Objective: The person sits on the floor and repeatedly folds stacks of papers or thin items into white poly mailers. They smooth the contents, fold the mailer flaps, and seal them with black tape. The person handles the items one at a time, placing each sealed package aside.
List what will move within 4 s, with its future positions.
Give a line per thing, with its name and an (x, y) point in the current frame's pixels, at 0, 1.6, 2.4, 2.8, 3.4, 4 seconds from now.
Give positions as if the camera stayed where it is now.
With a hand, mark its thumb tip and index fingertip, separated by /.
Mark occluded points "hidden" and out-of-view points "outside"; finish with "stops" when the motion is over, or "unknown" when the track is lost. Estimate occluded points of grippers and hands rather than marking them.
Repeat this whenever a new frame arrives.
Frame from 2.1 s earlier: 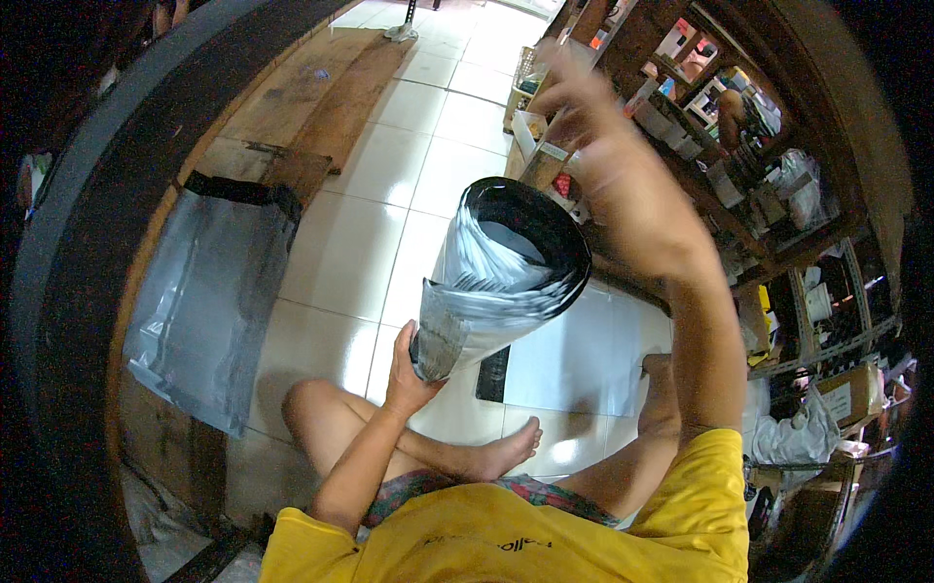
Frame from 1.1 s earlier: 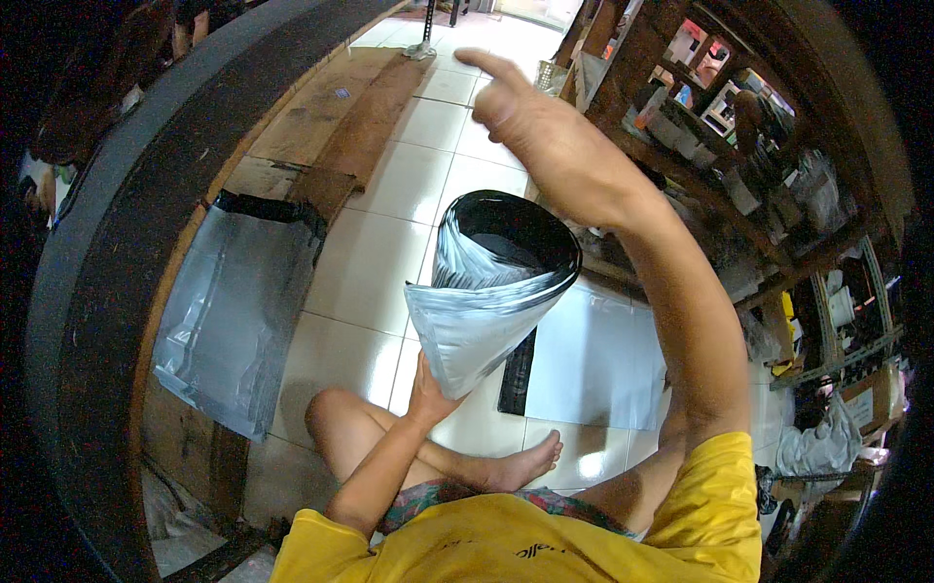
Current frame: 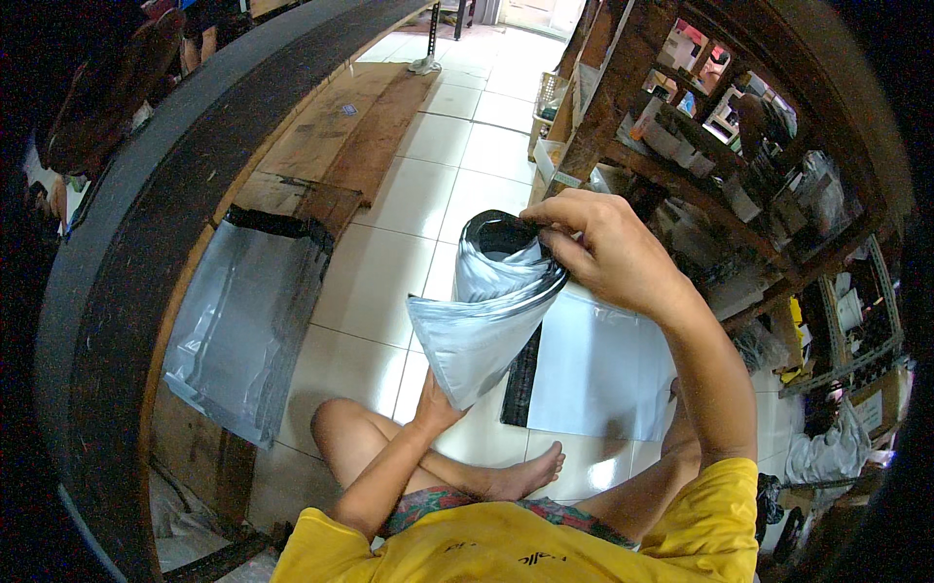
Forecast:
bundle of white poly mailers with black flaps: (485, 309) (489, 321) (418, 311) (437, 311) stops
left hand: (478, 395)/(468, 363) (470, 394)/(447, 353) (431, 326)/(420, 289) (464, 331)/(452, 307) (469, 335)/(453, 314) (463, 334)/(446, 313)
right hand: (551, 237)/(531, 211) (459, 233)/(481, 183) (434, 299)/(430, 302) (464, 311)/(451, 320) (468, 393)/(474, 372) (476, 395)/(469, 398)

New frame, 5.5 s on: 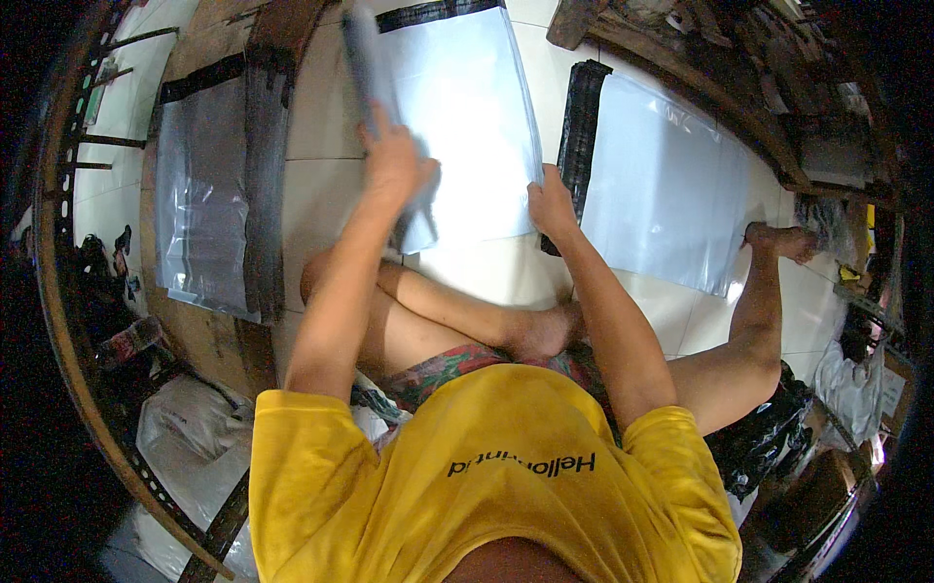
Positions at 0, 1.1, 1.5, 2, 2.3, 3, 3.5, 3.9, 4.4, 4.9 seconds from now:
bundle of white poly mailers with black flaps: (455, 124) (420, 125) (410, 131) (399, 129) (408, 130) (410, 130) (454, 122) (447, 119) (468, 121) (465, 126)
flat white poly mailer stack with black flap: (654, 182) (654, 182) (641, 189) (639, 191) (642, 192) (686, 180) (698, 182) stops
left hand: (427, 158)/(401, 131) (346, 145)/(342, 144) (322, 148)/(325, 153) (314, 149)/(310, 148) (322, 146)/(319, 142) (322, 158)/(319, 154) (370, 139)/(356, 137) (366, 140)/(353, 137) (391, 163)/(371, 156) (387, 165)/(371, 159)
right hand: (533, 185)/(544, 171) (556, 174)/(567, 167) (811, 249)/(782, 213) (741, 214)/(740, 230) (784, 241)/(765, 242) (742, 197)/(762, 196) (533, 148)/(552, 141) (537, 147)/(549, 133) (574, 122)/(581, 100) (570, 120)/(574, 105)

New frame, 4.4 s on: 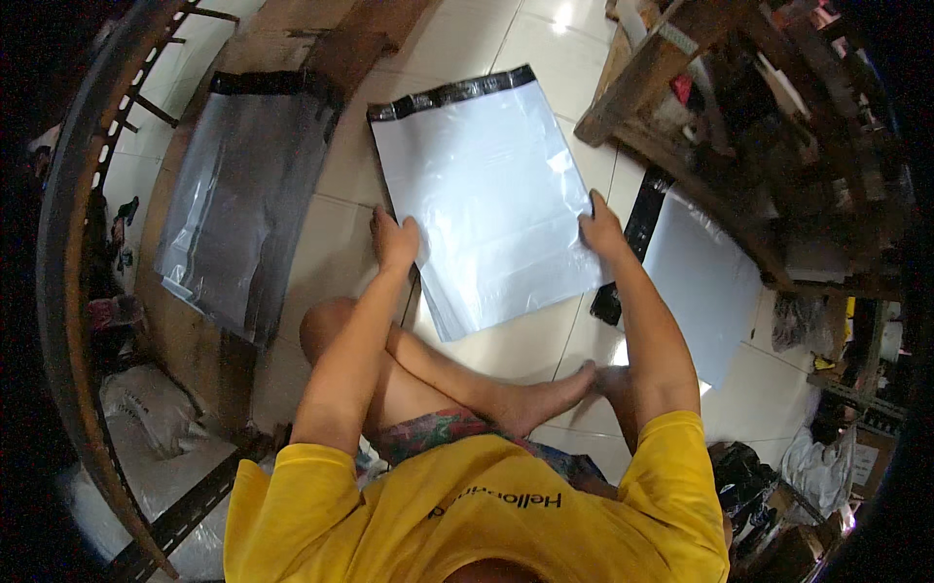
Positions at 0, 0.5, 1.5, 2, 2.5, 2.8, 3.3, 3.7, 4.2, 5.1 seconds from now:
left hand: (406, 221)/(387, 210) (401, 222)/(387, 212) (484, 336)/(494, 317) (480, 342)/(500, 305) (484, 335)/(506, 299) (517, 311)/(529, 274) (539, 142)/(553, 115) (542, 127)/(555, 103) (474, 257)/(499, 219) (408, 244)/(424, 236)
right hand: (581, 212)/(590, 191) (578, 210)/(583, 196) (461, 315)/(465, 270) (535, 267)/(554, 225) (547, 253)/(568, 216) (527, 264)/(555, 222) (522, 268)/(547, 226) (463, 291)/(489, 250) (437, 304)/(464, 263) (419, 293)/(436, 265)

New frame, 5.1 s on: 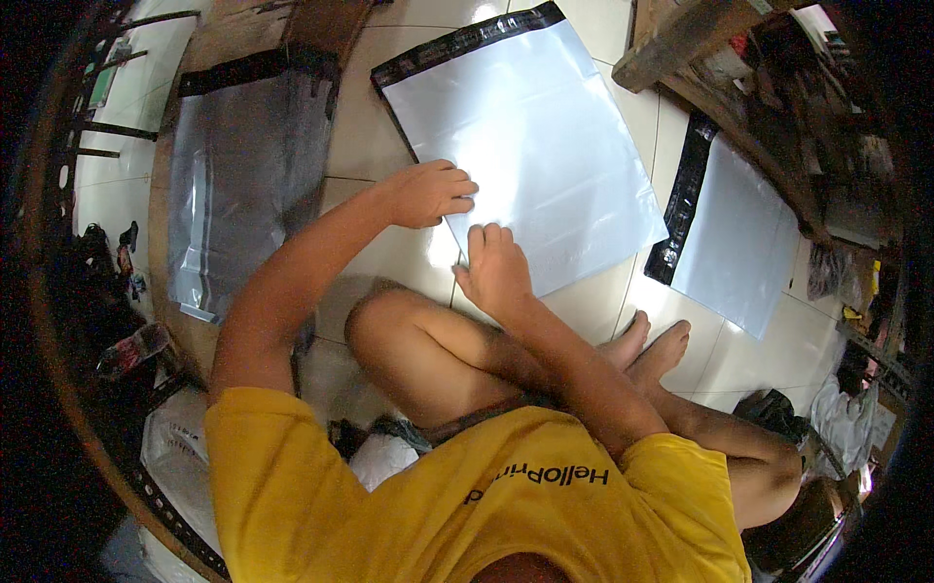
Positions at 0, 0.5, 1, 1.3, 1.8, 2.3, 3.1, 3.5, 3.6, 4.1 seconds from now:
bundle of white poly mailers with black flaps: (522, 153) (522, 152) (523, 143) (531, 168) (542, 191) (539, 193) (550, 204) stops
left hand: (446, 217)/(463, 207) (449, 213)/(460, 200) (464, 202)/(466, 194) (470, 228)/(482, 216) (406, 210)/(414, 204) (378, 194)/(383, 178) (404, 216)/(412, 184) (411, 215)/(413, 197) (414, 208)/(413, 186) (468, 236)/(480, 202)
right hand: (464, 268)/(479, 237) (475, 240)/(477, 223) (498, 238)/(501, 232) (561, 269)/(555, 262) (586, 316)/(588, 305) (594, 314)/(601, 305) (583, 311)/(588, 274) (601, 291)/(613, 265) (607, 281)/(623, 259) (597, 285)/(603, 251)

